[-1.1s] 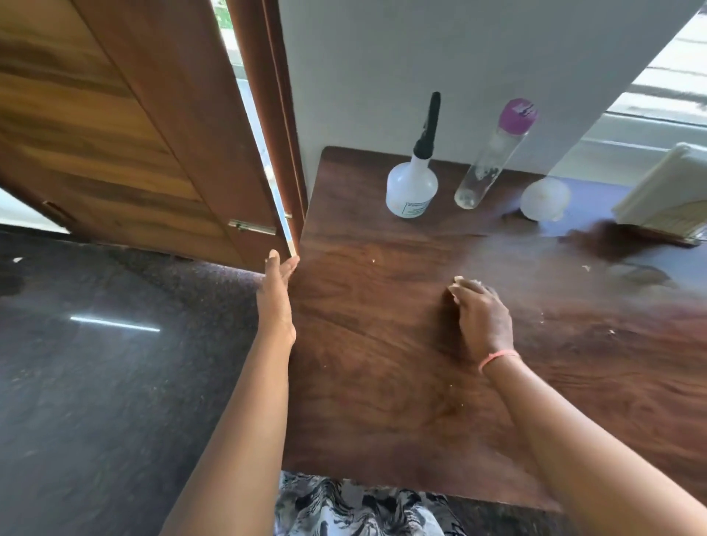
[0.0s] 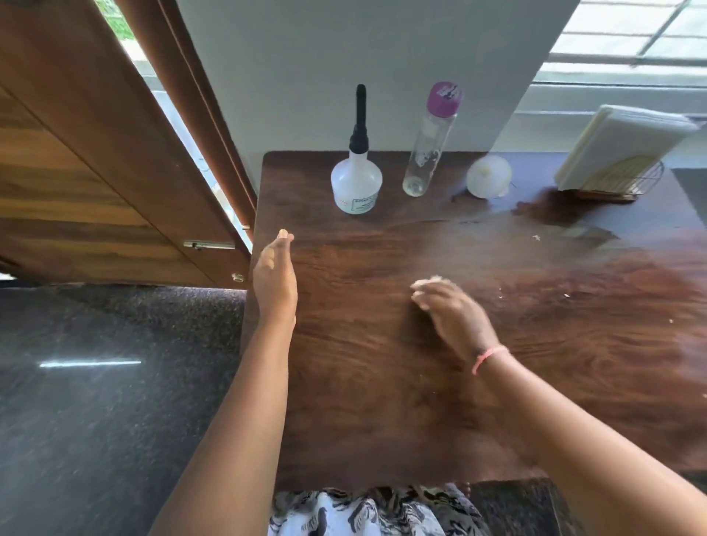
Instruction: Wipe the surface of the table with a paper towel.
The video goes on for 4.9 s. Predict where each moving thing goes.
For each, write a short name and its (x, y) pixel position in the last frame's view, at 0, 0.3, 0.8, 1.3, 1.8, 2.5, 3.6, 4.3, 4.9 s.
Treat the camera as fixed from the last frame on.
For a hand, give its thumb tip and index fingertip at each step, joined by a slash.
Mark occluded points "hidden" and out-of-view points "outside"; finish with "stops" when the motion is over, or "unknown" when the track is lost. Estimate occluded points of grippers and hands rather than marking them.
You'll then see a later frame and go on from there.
crumpled white paper towel: (426, 284) (434, 309) (447, 394) (596, 334) (547, 283) (519, 259) (521, 320) (543, 245) (557, 346)
left hand: (282, 233)/(293, 232) (341, 246)/(347, 243) (385, 280)/(387, 274) (458, 287)/(462, 277) (549, 304)/(539, 269) (491, 235)/(490, 236) (495, 220)/(495, 221) (511, 237)/(509, 236) (549, 246)/(551, 241)
right hand: (431, 301)/(418, 301) (425, 337)/(417, 324) (467, 424)/(440, 418) (603, 347)/(590, 333) (555, 300)/(547, 272) (523, 267)/(518, 251) (534, 319)/(515, 322) (564, 256)/(538, 248) (574, 369)/(561, 360)

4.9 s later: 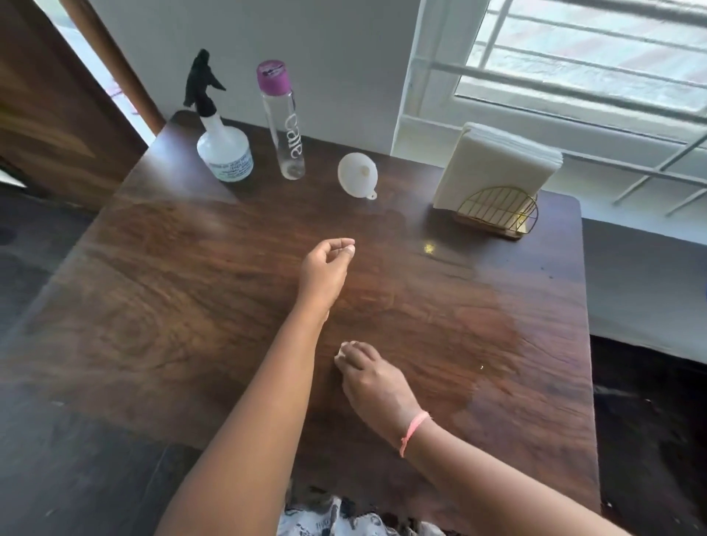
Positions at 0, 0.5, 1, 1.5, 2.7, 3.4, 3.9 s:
crumpled white paper towel: (341, 351) (447, 328) (475, 392) (473, 472) (514, 418) (663, 410) (696, 383)
left hand: (351, 246)/(356, 243) (343, 271)/(351, 266) (403, 297)/(413, 291) (422, 345)/(432, 343) (516, 425)/(530, 402) (676, 411)/(664, 389) (695, 384)/(679, 375)
right hand: (346, 378)/(340, 366) (454, 343)/(446, 337) (482, 425)/(472, 400) (480, 515)/(469, 484) (510, 437)/(515, 415) (683, 422)/(669, 400) (697, 378)/(690, 381)

